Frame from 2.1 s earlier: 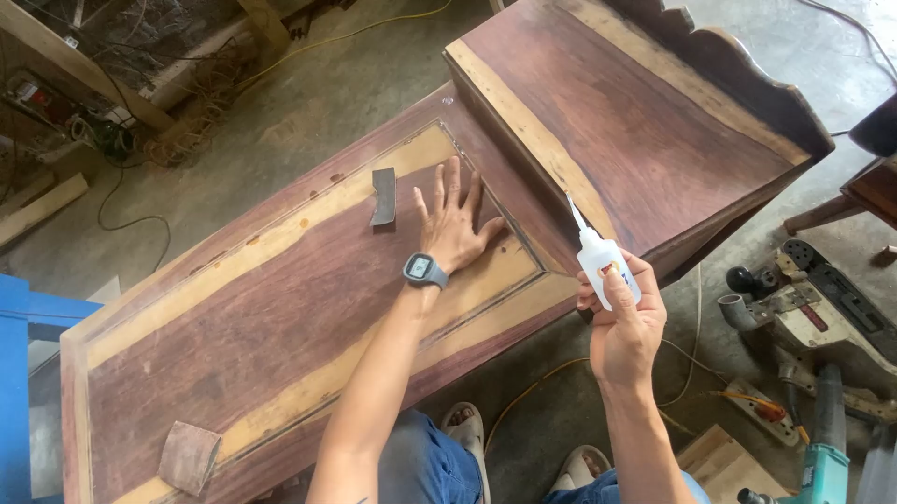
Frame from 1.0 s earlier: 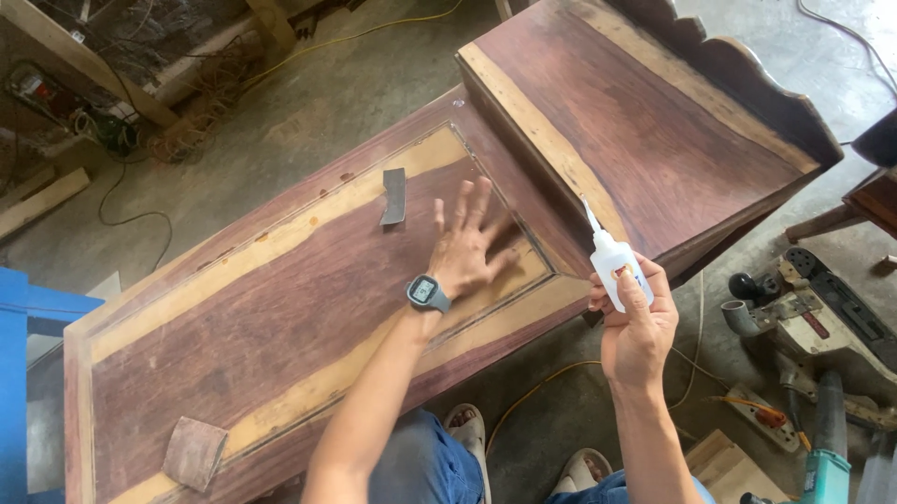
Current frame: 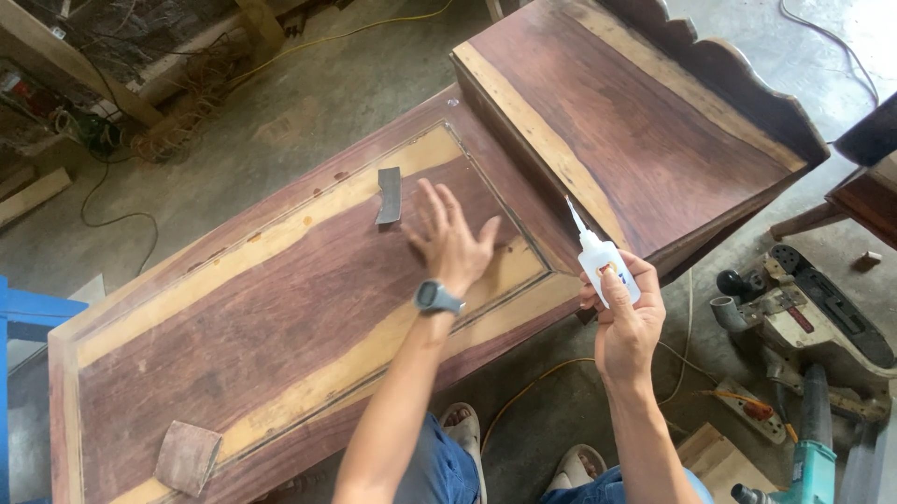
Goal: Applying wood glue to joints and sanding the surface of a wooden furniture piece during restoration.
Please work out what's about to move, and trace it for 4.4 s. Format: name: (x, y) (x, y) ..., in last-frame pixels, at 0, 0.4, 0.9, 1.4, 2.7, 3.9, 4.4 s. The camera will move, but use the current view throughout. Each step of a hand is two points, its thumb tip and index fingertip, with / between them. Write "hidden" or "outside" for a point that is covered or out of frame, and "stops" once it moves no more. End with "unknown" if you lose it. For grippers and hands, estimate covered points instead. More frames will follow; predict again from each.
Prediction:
white glue bottle: (605, 266) (538, 221) (509, 176) (510, 179) (509, 180) (508, 181) (528, 204)
left hand: (498, 221)/(443, 186) (420, 224)/(399, 197) (404, 219)/(395, 198) (406, 218)/(399, 199) (407, 220)/(404, 202) stops
right hand: (609, 271)/(615, 252) (534, 222)/(545, 213) (500, 170)/(512, 168) (502, 175)/(514, 171) (503, 176)/(513, 173) (501, 177)/(512, 174) (522, 199)/(532, 196)

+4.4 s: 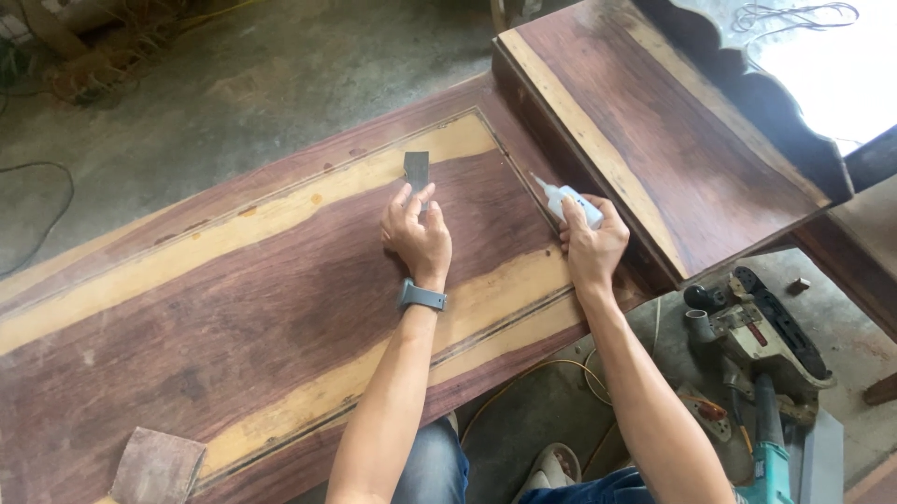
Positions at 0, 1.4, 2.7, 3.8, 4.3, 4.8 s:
white glue bottle: (570, 206) (575, 225) (704, 292) (730, 300) (721, 297) (729, 301)
dark sandpaper strip: (416, 174) (416, 174) (420, 194) (592, 295) (608, 281) (603, 290)
left hand: (432, 208)/(434, 189) (430, 206)/(432, 190) (412, 218)/(418, 192) (574, 324)/(593, 307) (600, 301)/(616, 284) (594, 315)/(604, 297)
right hand: (567, 200)/(574, 199) (565, 217)/(573, 217) (718, 297)/(714, 283) (748, 301)/(738, 291) stops

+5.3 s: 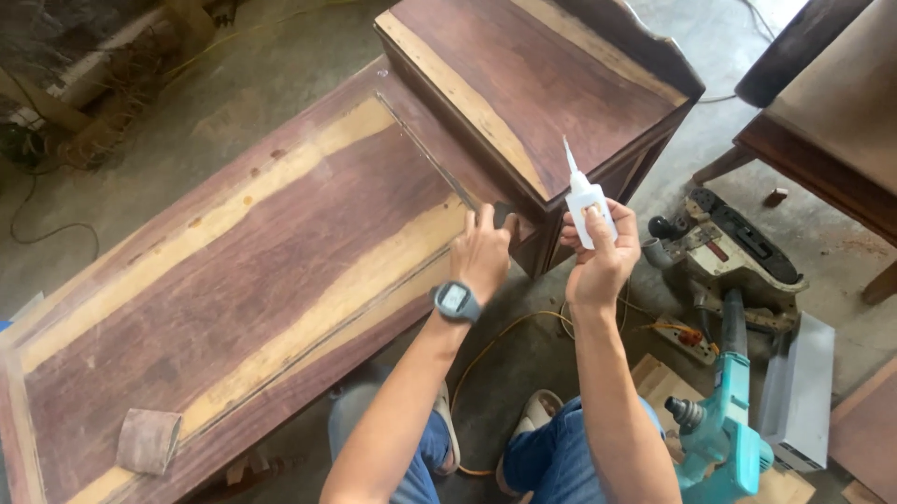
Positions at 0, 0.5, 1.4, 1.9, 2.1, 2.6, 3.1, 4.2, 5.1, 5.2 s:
white glue bottle: (589, 210) (580, 214) (579, 210) (575, 212) (577, 210) (585, 205) (576, 206) (553, 219) (341, 225) (339, 225)
dark sandpaper strip: (500, 216) (500, 235) (512, 220) (500, 235) (438, 216) (351, 198) (372, 117) (362, 176) (316, 164) (321, 164)
left hand: (499, 241)/(508, 226) (500, 261)/(508, 239) (519, 237)/(518, 233) (507, 273)/(515, 242) (436, 253)/(451, 219) (356, 224)/(356, 198) (365, 134)/(379, 118) (362, 204)/(363, 180) (324, 180)/(322, 178) (329, 177)/(325, 176)
right hand: (595, 208)/(598, 201) (585, 212)/(592, 205) (586, 209)/(593, 201) (584, 211)/(590, 203) (583, 210)/(589, 201) (593, 209)/(598, 199) (580, 211)/(589, 201) (552, 231)/(559, 207) (342, 246)/(348, 214) (341, 247)/(347, 215)

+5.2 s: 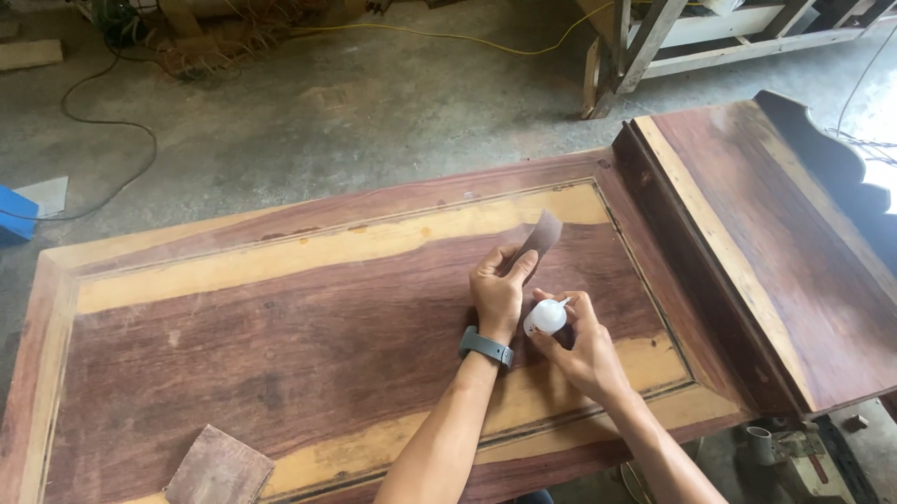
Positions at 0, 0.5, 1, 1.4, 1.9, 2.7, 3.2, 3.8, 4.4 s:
dark sandpaper strip: (540, 238) (594, 234) (594, 180) (596, 173) (613, 178) (626, 145) (599, 193) (707, 418) (685, 404)
left hand: (535, 252)/(532, 249) (548, 254)/(548, 246) (543, 262)/(555, 257) (539, 259)/(553, 255) (535, 256)/(550, 251) (537, 257)/(551, 253) (534, 257)/(547, 252) (526, 259)/(540, 257) (528, 260)/(544, 259)
right hand: (531, 339)/(549, 306) (604, 226)/(598, 214) (592, 188)/(593, 177) (607, 195)/(592, 164) (610, 182)/(606, 153) (629, 169)/(619, 138) (610, 210)/(604, 200) (733, 451)/(723, 408) (705, 455)/(677, 402)

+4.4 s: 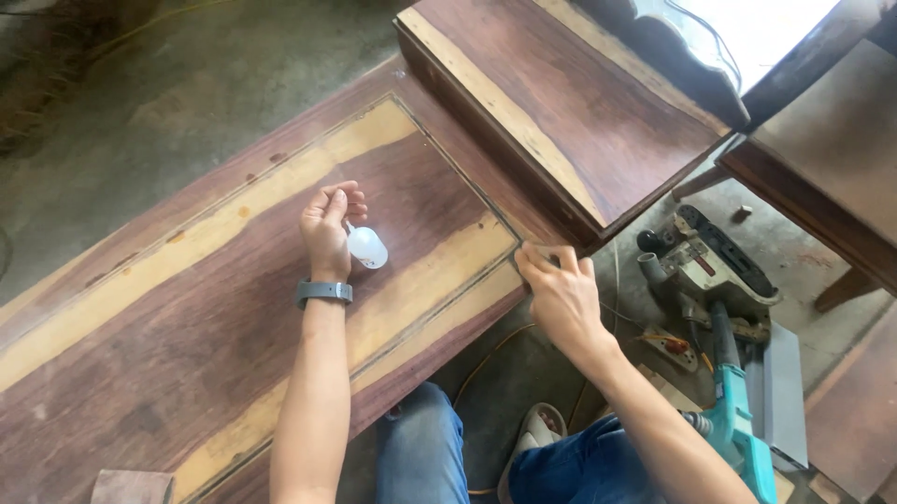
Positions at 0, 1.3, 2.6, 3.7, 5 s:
white glue bottle: (367, 248) (367, 248) (367, 248) (357, 240) (327, 249)
dark sandpaper strip: (541, 258) (460, 202) (471, 220) stops
teal handheld blower: (732, 427) (732, 427) (732, 427) (730, 411) (532, 316)
left hand: (340, 192)/(355, 184) (340, 186)/(355, 178) (299, 199)/(340, 174) (385, 250)/(351, 245) (351, 249)/(315, 241)
right hand: (552, 293)/(518, 259) (467, 224)/(454, 199) (503, 267)/(496, 219) (739, 448)/(729, 453) (541, 378)/(549, 379)

